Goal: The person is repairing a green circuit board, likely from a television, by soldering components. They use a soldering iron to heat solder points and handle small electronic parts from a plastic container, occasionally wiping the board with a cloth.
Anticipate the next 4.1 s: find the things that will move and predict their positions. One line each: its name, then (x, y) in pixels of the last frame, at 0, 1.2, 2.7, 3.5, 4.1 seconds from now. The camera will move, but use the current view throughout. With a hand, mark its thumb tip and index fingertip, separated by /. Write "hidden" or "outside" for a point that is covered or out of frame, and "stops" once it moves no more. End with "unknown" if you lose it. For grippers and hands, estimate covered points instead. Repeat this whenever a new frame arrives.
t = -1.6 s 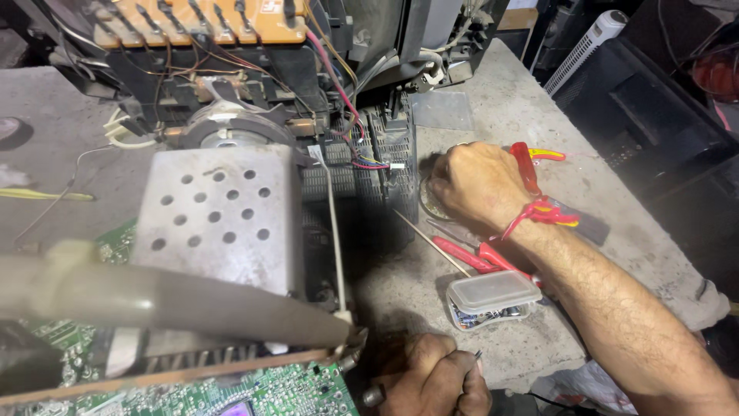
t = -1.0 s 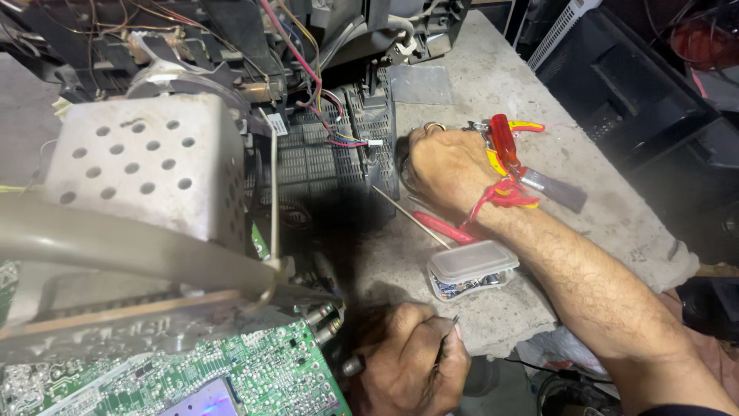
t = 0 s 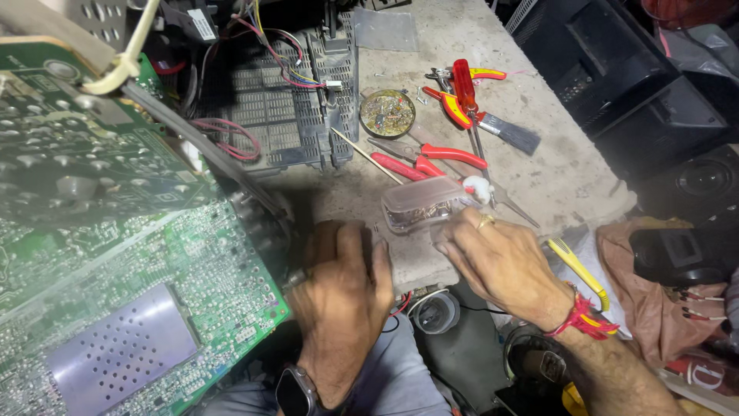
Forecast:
left hand: (381, 248)/(365, 238) (432, 256)/(425, 249) (437, 262)/(428, 265) (426, 262)/(416, 260) (431, 260)/(422, 262)
right hand: (443, 249)/(448, 239) (449, 247)/(444, 235) (454, 245)/(456, 242) (406, 73)/(413, 75) (400, 115)/(403, 113)

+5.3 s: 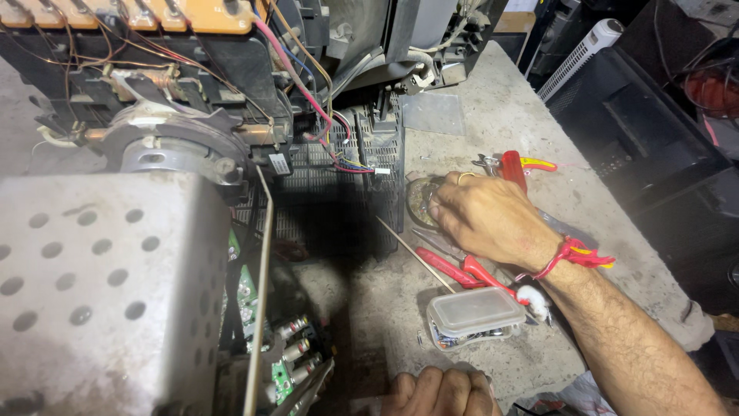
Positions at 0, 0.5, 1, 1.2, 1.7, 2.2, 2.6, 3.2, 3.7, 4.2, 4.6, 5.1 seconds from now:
short thin wire lead: hidden hidden hidden hidden hidden hidden hidden (435, 179) hidden hidden hidden (465, 192)
left hand: (480, 385)/(467, 383) (482, 386)/(468, 387) (479, 352)/(465, 335) (467, 316)/(446, 285) (429, 304)/(429, 286) (445, 307)/(439, 297) (450, 311)/(446, 298) (451, 309)/(443, 294) (448, 307)/(443, 293) (451, 306)/(444, 292) (449, 304)/(440, 292) (449, 315)/(444, 309)
right hand: (436, 212)/(447, 209) (439, 204)/(448, 200) (478, 208)/(478, 226) (464, 279)/(468, 279) (460, 205)/(446, 209) (432, 197)/(436, 188) (436, 195)/(441, 186) (446, 175)/(456, 174) (431, 203)/(434, 191) (423, 200)/(428, 191) (422, 194)/(436, 188) (484, 200)/(484, 193)

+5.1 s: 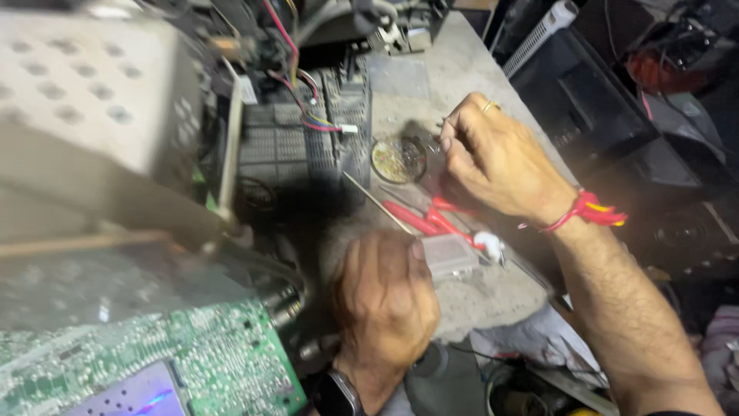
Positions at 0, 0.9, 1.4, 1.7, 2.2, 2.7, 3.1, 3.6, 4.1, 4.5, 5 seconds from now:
left hand: (418, 252)/(413, 247) (434, 335)/(443, 315) (427, 324)/(434, 300) (419, 320)/(422, 304) (414, 319)/(411, 310) (399, 344)/(402, 327) (396, 340)/(403, 323) (401, 327)/(397, 316) (398, 340)/(401, 317) (393, 335)/(398, 316) (389, 344)/(403, 320)
right hand: (452, 152)/(453, 145) (486, 287)/(496, 273) (489, 289)/(485, 276) (495, 296)/(496, 281) (504, 336)/(480, 284) (505, 346)/(482, 292) (504, 349)/(480, 293) (503, 357)/(486, 307) (506, 311)/(498, 295) (489, 289)/(488, 282) (499, 289)/(492, 275)

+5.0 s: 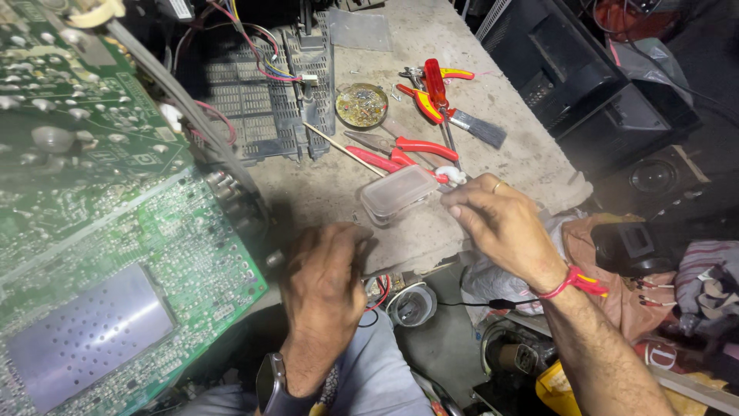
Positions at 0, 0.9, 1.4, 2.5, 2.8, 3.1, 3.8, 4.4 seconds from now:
left hand: (353, 261)/(363, 233) (352, 256)/(350, 227) (355, 255)/(350, 236) (356, 256)/(352, 231) (358, 255)/(348, 230) (359, 252)/(346, 232) (355, 251)/(346, 231) (357, 251)/(340, 238)
right hand: (455, 209)/(449, 198) (406, 243)/(420, 212) (388, 244)/(409, 216) (388, 238)/(411, 210) (387, 239)/(410, 212) (388, 238)/(410, 213) (383, 237)/(406, 212) (374, 241)/(364, 230)

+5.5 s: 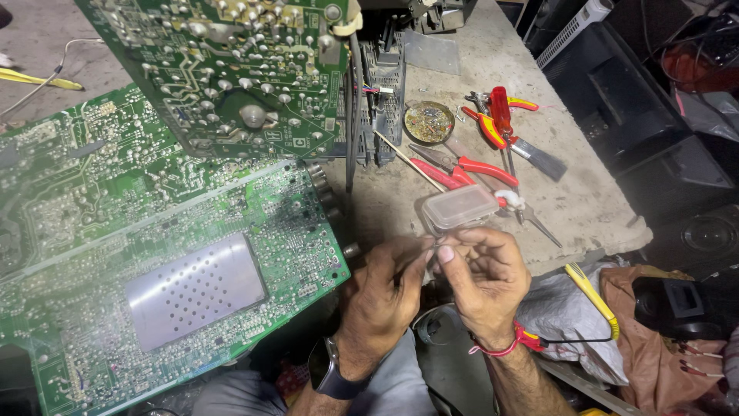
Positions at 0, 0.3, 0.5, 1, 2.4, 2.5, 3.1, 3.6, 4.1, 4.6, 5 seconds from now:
left hand: (426, 260)/(413, 242) (426, 261)/(411, 245) (422, 263)/(412, 245) (409, 266)/(417, 238) (407, 268)/(422, 247) (406, 268)/(423, 246) (406, 274)/(421, 246) (423, 268)/(429, 249) (437, 261)/(439, 254) (429, 258)/(432, 253) (429, 260)/(431, 256)
right hand: (448, 253)/(465, 234) (447, 255)/(471, 239) (446, 254)/(476, 240) (445, 253)/(475, 236) (442, 257)/(466, 239) (441, 258)/(465, 239) (437, 257)/(439, 242) (448, 252)/(449, 245) stops

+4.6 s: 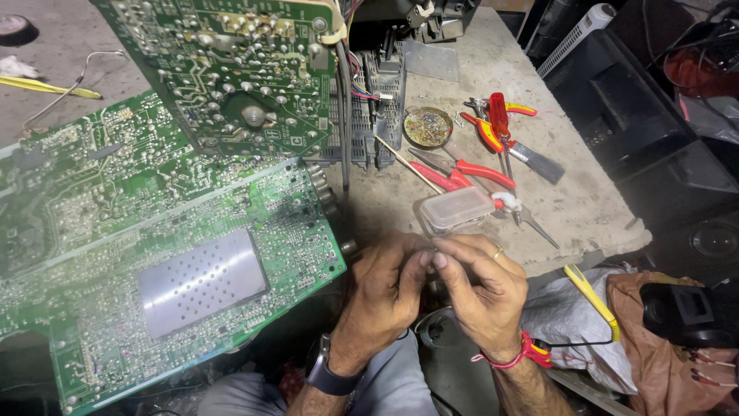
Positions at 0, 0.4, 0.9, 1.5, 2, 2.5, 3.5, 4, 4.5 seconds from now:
right hand: (441, 256)/(442, 240) (441, 257)/(442, 243) (441, 260)/(441, 248) (440, 254)/(440, 247) (439, 252)/(440, 247) (437, 254)/(440, 246) (436, 258)/(488, 249) (436, 257)/(487, 245) (434, 256)/(482, 246)

